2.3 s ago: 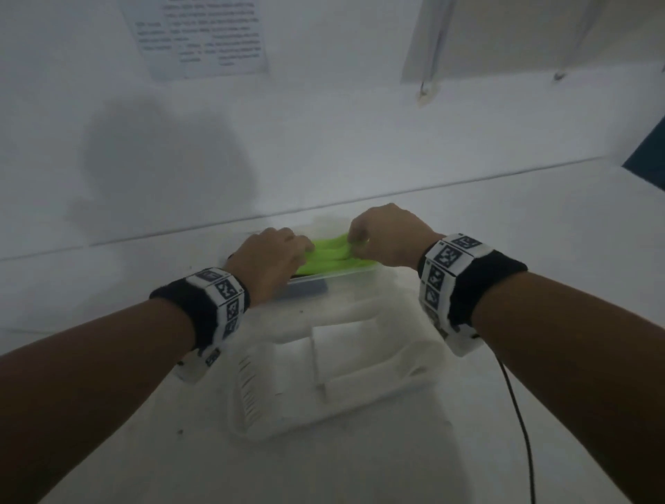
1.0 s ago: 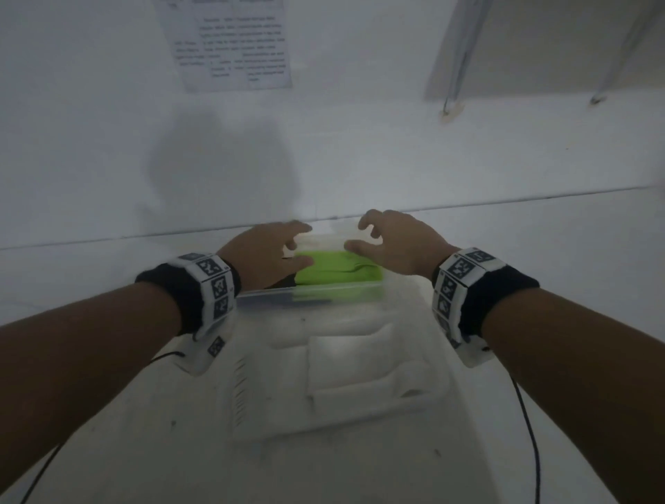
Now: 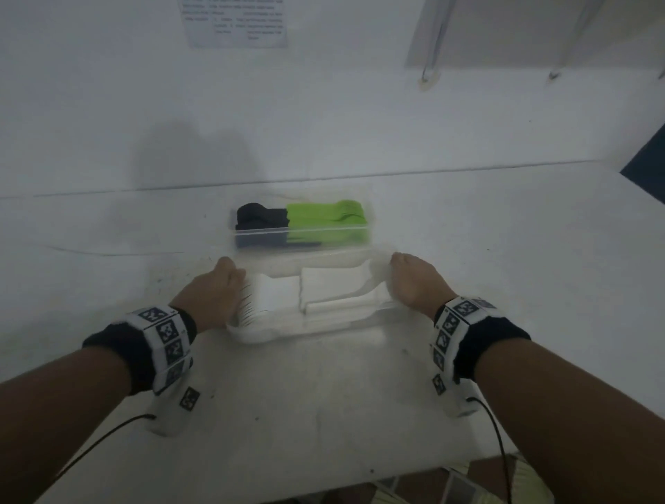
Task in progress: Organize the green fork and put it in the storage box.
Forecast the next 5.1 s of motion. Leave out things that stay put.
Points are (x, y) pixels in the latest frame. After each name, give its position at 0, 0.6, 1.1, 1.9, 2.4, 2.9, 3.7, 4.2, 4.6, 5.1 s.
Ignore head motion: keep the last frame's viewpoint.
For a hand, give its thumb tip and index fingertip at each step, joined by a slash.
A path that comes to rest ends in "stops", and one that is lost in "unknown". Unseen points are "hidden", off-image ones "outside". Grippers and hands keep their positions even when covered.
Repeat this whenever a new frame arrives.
clear box of white cutlery: (315, 298) (287, 295) (123, 315) (57, 305) (65, 239) (82, 241) stops
translucent lid of the white cutlery box: hidden hidden hidden hidden (75, 306) (75, 306) (77, 318) (37, 239) (74, 223) (94, 230)
left hand: (239, 273)/(233, 282) (196, 275)/(192, 287) (10, 300)/(13, 309) outside outside (3, 211)/(3, 225) outside outside outside (4, 205)/(17, 206)
right hand: (401, 275)/(401, 276) (368, 274)/(369, 271) (203, 292)/(213, 283) (154, 273)/(156, 289) (145, 211)/(157, 227) (150, 210)/(166, 225) (107, 275)/(143, 285) (83, 212)/(102, 211) (130, 191)/(152, 191) (140, 199)/(148, 202)

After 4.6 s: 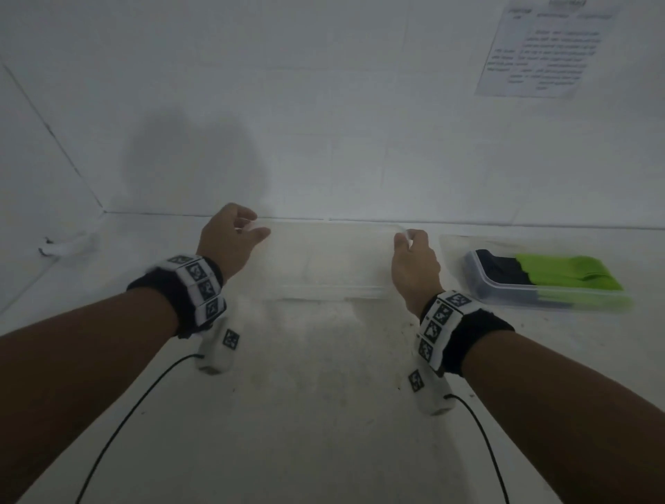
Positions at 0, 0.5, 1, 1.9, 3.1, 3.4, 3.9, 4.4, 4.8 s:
clear box of green and black cutlery: (545, 280) (545, 280) (545, 280) (545, 280) (545, 280) (545, 280) (543, 279) (563, 279) (588, 356)
left hand: (267, 227)/(254, 219) (270, 232)/(271, 232) (268, 229)/(270, 233) (271, 231)/(268, 239) (498, 280)/(458, 246) (545, 309)/(499, 282) (504, 266)/(466, 258) (503, 277)/(497, 275) (530, 363)/(525, 362)
right hand: (404, 232)/(406, 231) (385, 237)/(384, 239) (378, 241)/(379, 242) (378, 235)/(386, 240) (543, 263)/(543, 272) (626, 297)/(611, 293) (648, 274)/(653, 269) outside outside

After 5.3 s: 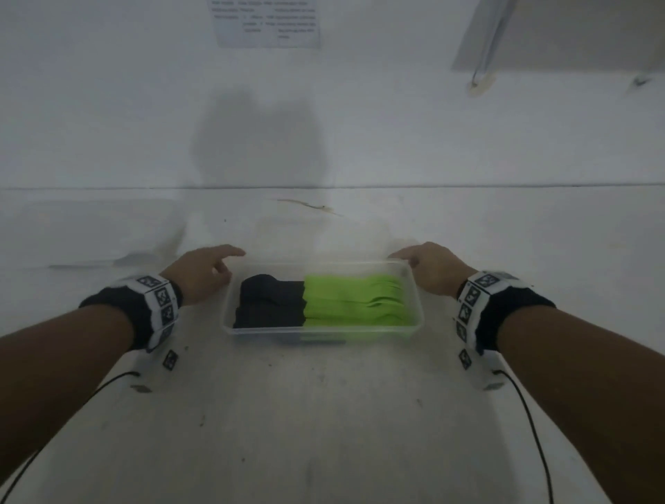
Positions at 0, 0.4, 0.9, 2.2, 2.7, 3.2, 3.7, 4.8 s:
clear box of green and black cutlery: (322, 304) (322, 304) (322, 304) (322, 304) (322, 306) (283, 305) (137, 321) (88, 316)
translucent lid of the green and black cutlery box: (320, 240) (324, 229) (322, 221) (316, 292) (320, 293) (276, 294) (95, 314) (26, 308)
left hand: (226, 273)/(242, 257) (250, 246)/(248, 249) (241, 167)/(244, 177) (252, 262)/(251, 259) (277, 271)/(239, 253) (214, 273)/(189, 278) (21, 298)/(11, 296) outside
right hand: (406, 267)/(387, 264) (391, 233)/(389, 234) (413, 176)/(403, 184) (383, 261)/(395, 263) (375, 268)/(395, 264) (347, 271)/(362, 258) (173, 286)/(205, 272) (106, 286)/(137, 279)

